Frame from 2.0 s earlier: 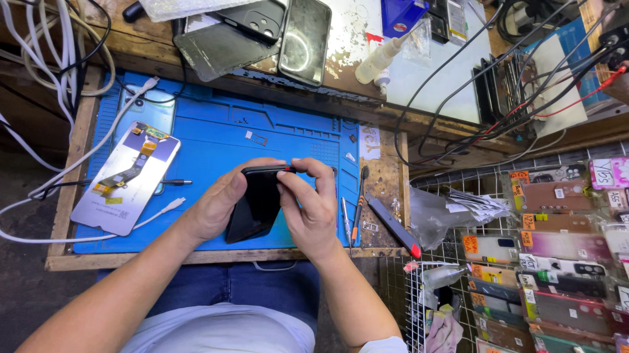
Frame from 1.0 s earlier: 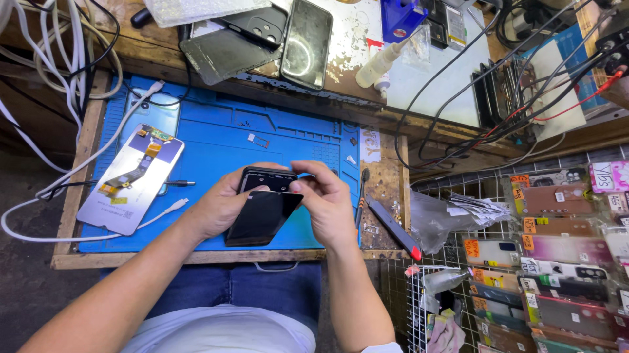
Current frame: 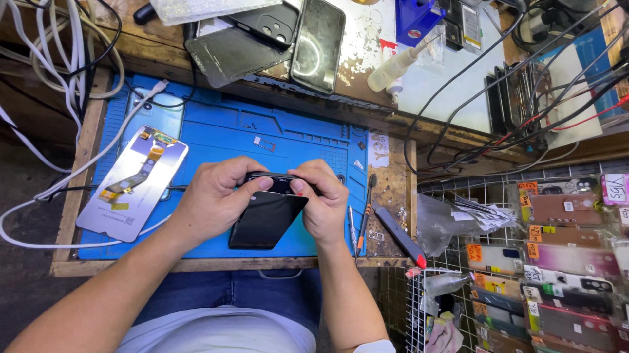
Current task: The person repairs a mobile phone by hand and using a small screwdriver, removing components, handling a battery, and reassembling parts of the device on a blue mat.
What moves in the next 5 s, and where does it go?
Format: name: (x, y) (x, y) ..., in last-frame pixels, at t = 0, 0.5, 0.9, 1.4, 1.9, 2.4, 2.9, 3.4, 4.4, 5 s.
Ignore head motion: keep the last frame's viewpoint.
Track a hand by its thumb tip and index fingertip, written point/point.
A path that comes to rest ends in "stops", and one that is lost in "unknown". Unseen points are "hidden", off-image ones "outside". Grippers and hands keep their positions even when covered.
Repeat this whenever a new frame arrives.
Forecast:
black smartphone with loose screen: (265, 211) (257, 202) (266, 212) (255, 214) (253, 213) (265, 216) (278, 220) (287, 218) (297, 228) (297, 227)
left hand: (268, 183)/(268, 181) (254, 159)/(259, 152) (237, 201)/(251, 178) (239, 209)/(238, 206) (236, 210)/(236, 205) (258, 226)/(255, 213) (274, 218)/(265, 214) (279, 241)/(268, 230) (276, 245)/(265, 244) (278, 242)/(270, 236)
right hand: (291, 183)/(291, 175) (278, 186)/(273, 174) (274, 199)/(265, 189) (271, 217)/(266, 205) (281, 216)/(279, 202) (281, 218)/(282, 208) (286, 218)/(286, 210) (299, 219)/(298, 211) (314, 228)/(313, 217) (316, 229)/(312, 213)

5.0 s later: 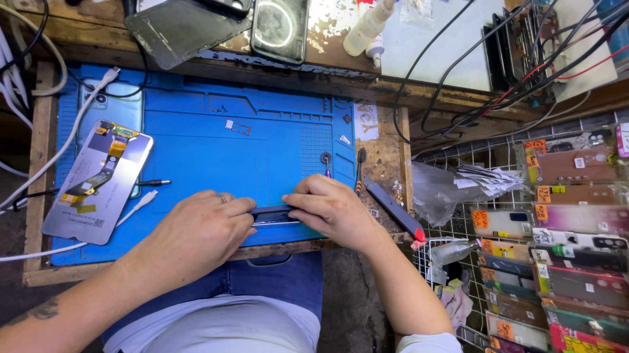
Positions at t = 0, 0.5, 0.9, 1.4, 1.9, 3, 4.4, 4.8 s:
black smartphone with loose screen: (270, 216) (269, 208) (262, 202) (257, 205) (255, 210) (251, 217) (236, 235) (234, 253)
left hand: (250, 233)/(242, 228) (244, 232)/(236, 222) (237, 229)/(234, 220) (230, 231)/(228, 219) (226, 231)/(225, 221) (225, 242)/(224, 229) (219, 211)/(233, 228) (223, 222)/(235, 236)
right hand: (292, 216)/(286, 199) (297, 204)/(295, 191) (295, 199)/(293, 186) (294, 205)/(290, 185) (293, 202)/(293, 191) (285, 206)/(283, 196) (302, 218)/(298, 205) (295, 229)/(293, 221)

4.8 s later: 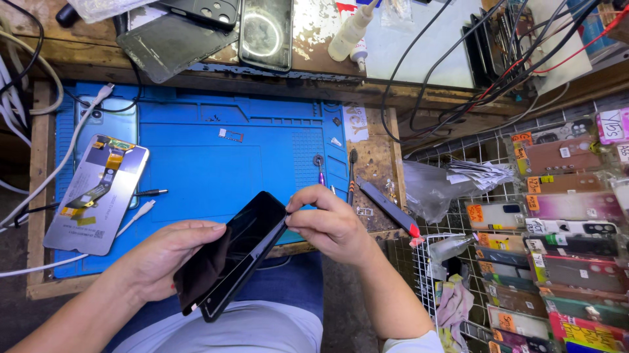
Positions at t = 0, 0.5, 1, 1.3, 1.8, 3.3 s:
black smartphone with loose screen: (233, 255) (239, 261) (244, 257) (244, 257) (248, 249) (254, 231)
left hand: (221, 227)/(234, 239) (229, 227)/(235, 244) (230, 224)/(238, 239) (233, 226)/(242, 242) (240, 219)/(253, 235) (246, 204)/(257, 217)
right hand: (291, 229)/(289, 221) (296, 248)/(295, 241) (311, 247)/(300, 234) (312, 246)/(303, 235) (302, 246)/(292, 237) (274, 261)/(260, 253)

